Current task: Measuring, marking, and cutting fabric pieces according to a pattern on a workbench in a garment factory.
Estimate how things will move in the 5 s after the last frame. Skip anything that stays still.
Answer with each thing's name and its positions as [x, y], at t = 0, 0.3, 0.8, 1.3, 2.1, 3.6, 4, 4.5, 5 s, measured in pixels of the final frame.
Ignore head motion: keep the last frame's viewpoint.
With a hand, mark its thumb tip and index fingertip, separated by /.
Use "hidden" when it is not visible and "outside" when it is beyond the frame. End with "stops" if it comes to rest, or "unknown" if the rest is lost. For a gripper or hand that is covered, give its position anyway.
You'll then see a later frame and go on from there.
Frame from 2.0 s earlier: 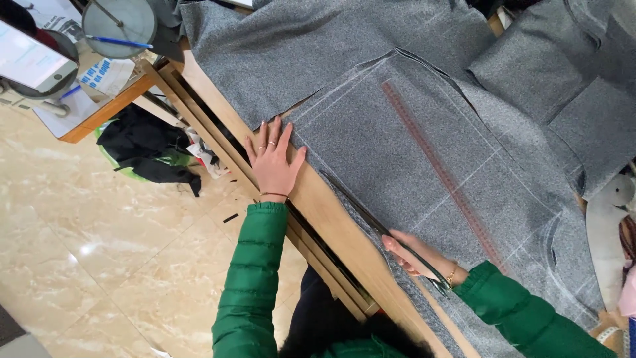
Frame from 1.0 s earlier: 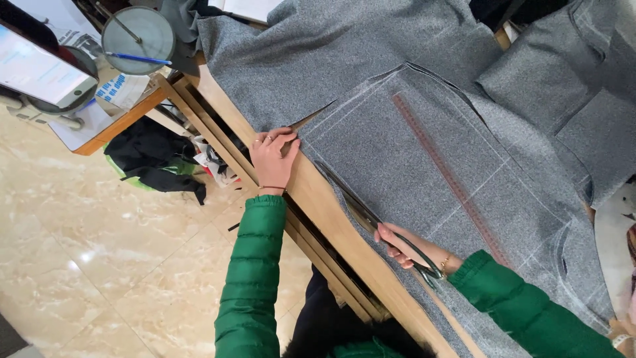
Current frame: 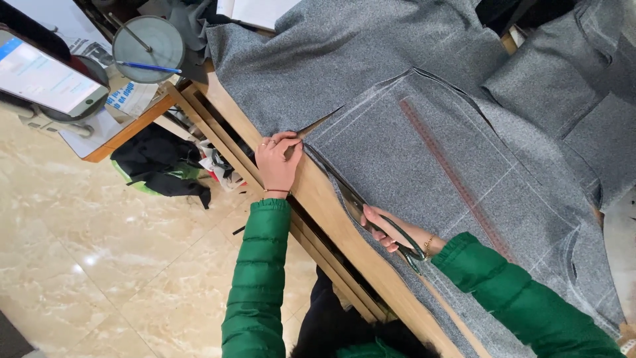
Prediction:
large tailor's scissors: [364, 208] [363, 208] [353, 198] [353, 199] [359, 214] [371, 236] [367, 220] [365, 217] [354, 208]
narrow gray fabric strip: [407, 276] [407, 276] [403, 273] [403, 273] [421, 300] [421, 300] [415, 292] stops
left hand: [299, 143]/[299, 143] [297, 143]/[297, 144] [296, 143]/[294, 143] [296, 143]/[294, 144] [305, 159]/[300, 159] [295, 150]/[290, 153] stops
right hand: [364, 206]/[361, 221] [361, 210]/[366, 226] [352, 200]/[361, 217] [352, 201]/[357, 222] [356, 216]/[356, 229] [378, 234]/[366, 228] [371, 217]/[361, 213] [368, 216]/[358, 217] [355, 211]/[350, 207]

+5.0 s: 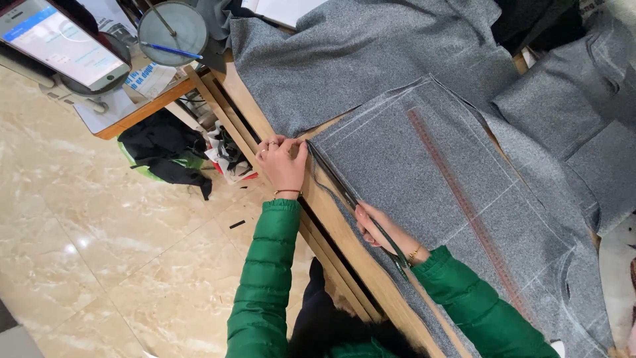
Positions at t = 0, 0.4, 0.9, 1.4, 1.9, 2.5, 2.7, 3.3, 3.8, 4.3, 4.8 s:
large tailor's scissors: [358, 206] [357, 207] [352, 203] [365, 244] outside outside outside outside outside outside outside
narrow gray fabric strip: [409, 292] [410, 293] [409, 292] [390, 274] [413, 303] [424, 318] [424, 342] outside outside stops
long red transparent ruler: [471, 214] [471, 214] [471, 214] [471, 214] [471, 214] [471, 214] [471, 214] [471, 214] [471, 214] [471, 214] [449, 202]
wooden drawer: [270, 191] [270, 191] [270, 191] [270, 191] [270, 191] [270, 191] [270, 191] [270, 191] [256, 189] [265, 172] hidden
left hand: [303, 146]/[301, 146] [303, 147]/[300, 146] [305, 146]/[302, 146] [290, 162]/[290, 154] [364, 243]/[359, 234] outside outside outside [376, 304]/[346, 284] [338, 247]/[354, 257] [339, 171]/[333, 163]
right hand: [359, 208]/[354, 205] [356, 205]/[348, 207] [350, 202]/[344, 208] [369, 261]/[363, 242] outside outside outside outside outside [542, 357]/[558, 350] [493, 286]/[500, 288]

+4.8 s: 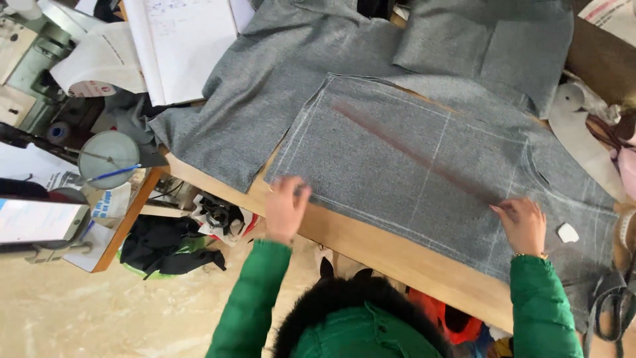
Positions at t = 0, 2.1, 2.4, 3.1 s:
long red transparent ruler: [417, 159] hidden hidden outside
chalk-marked gray fabric panel: [429, 175] [410, 171] [415, 169] [406, 174]
left hand: [308, 188]/[302, 183] [275, 152]/[267, 153] [277, 150]/[269, 154] [274, 152]/[257, 153]

